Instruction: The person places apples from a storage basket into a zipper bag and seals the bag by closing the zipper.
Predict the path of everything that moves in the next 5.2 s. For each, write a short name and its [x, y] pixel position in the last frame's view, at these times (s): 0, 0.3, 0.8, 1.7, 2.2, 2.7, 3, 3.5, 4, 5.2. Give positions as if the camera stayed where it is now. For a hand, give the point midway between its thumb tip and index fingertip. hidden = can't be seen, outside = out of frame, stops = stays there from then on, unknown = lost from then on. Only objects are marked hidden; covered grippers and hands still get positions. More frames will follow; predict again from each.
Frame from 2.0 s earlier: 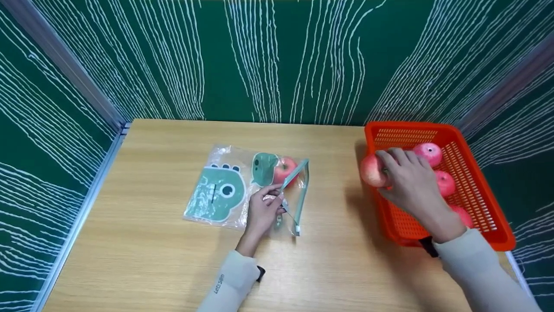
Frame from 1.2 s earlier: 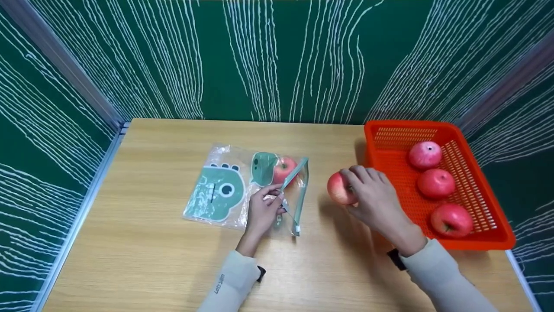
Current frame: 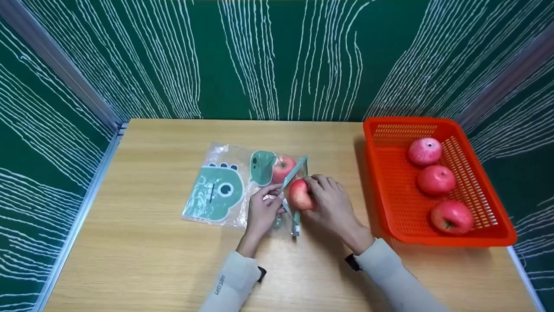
red-yellow apple: [302, 194] [297, 194] [294, 193] [289, 193] stops
right hand: [314, 192] [309, 192] [306, 192] [299, 190] [298, 191] [317, 197] [328, 201] [353, 197] [381, 193] [439, 193]

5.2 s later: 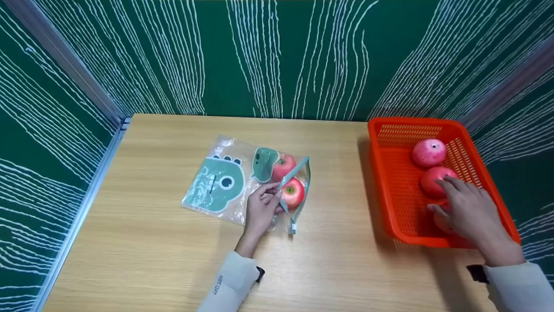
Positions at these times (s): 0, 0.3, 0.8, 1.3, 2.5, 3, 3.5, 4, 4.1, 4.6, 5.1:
red apple: [449, 218] [449, 218] [451, 217] [451, 218] [448, 217] [439, 208] [430, 199] [421, 192] [419, 191] [400, 187] [382, 186]
right hand: [443, 194] [450, 197] [455, 210] [460, 213] [457, 214] [448, 204] [437, 195] [429, 189] [427, 188] [410, 185] [392, 185]

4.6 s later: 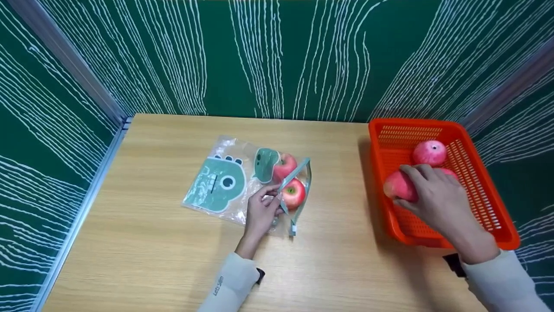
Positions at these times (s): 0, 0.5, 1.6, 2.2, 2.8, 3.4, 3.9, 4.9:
red apple: [401, 187] [384, 187] [350, 193] [334, 196] [324, 193] [317, 191] [312, 189] [295, 187]
right hand: [410, 186] [393, 186] [357, 194] [342, 196] [331, 191] [324, 187] [319, 185] [305, 184]

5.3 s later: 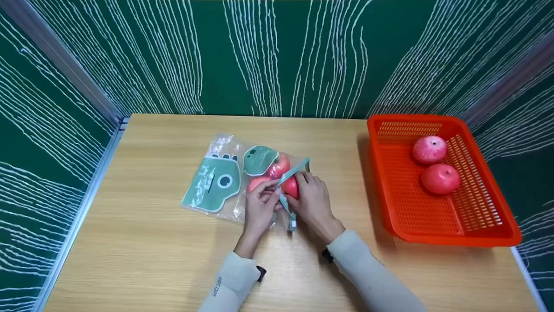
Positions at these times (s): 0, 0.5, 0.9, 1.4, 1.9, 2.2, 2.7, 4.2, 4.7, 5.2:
right hand: [300, 182] [301, 183] [303, 179] [304, 182] [304, 186] [299, 187] [298, 189] [358, 189] [385, 187] [403, 186]

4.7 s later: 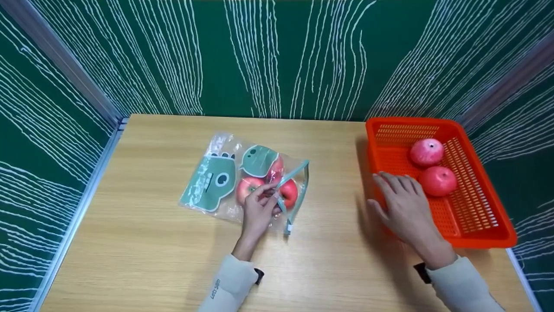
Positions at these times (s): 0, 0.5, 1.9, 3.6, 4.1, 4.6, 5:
red apple: [438, 181] [438, 181] [438, 181] hidden hidden hidden [423, 175]
right hand: [383, 188] [401, 187] [446, 176] unknown

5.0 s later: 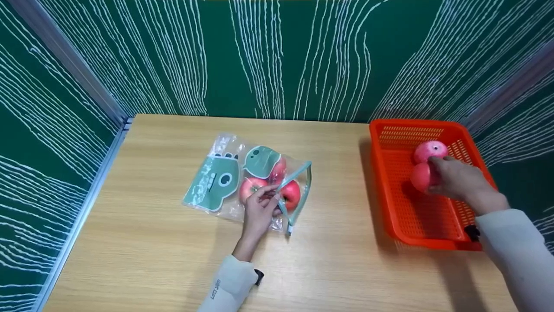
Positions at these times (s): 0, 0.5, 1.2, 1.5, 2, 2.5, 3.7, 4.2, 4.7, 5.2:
red apple: [427, 177] [422, 170] [407, 163] [395, 162] [375, 167] [356, 174] [331, 189] [320, 191] [313, 190] [306, 187]
right hand: [438, 176] [432, 171] [420, 165] [409, 165] [387, 169] [369, 175] [344, 191] [333, 192] [325, 190] [319, 186]

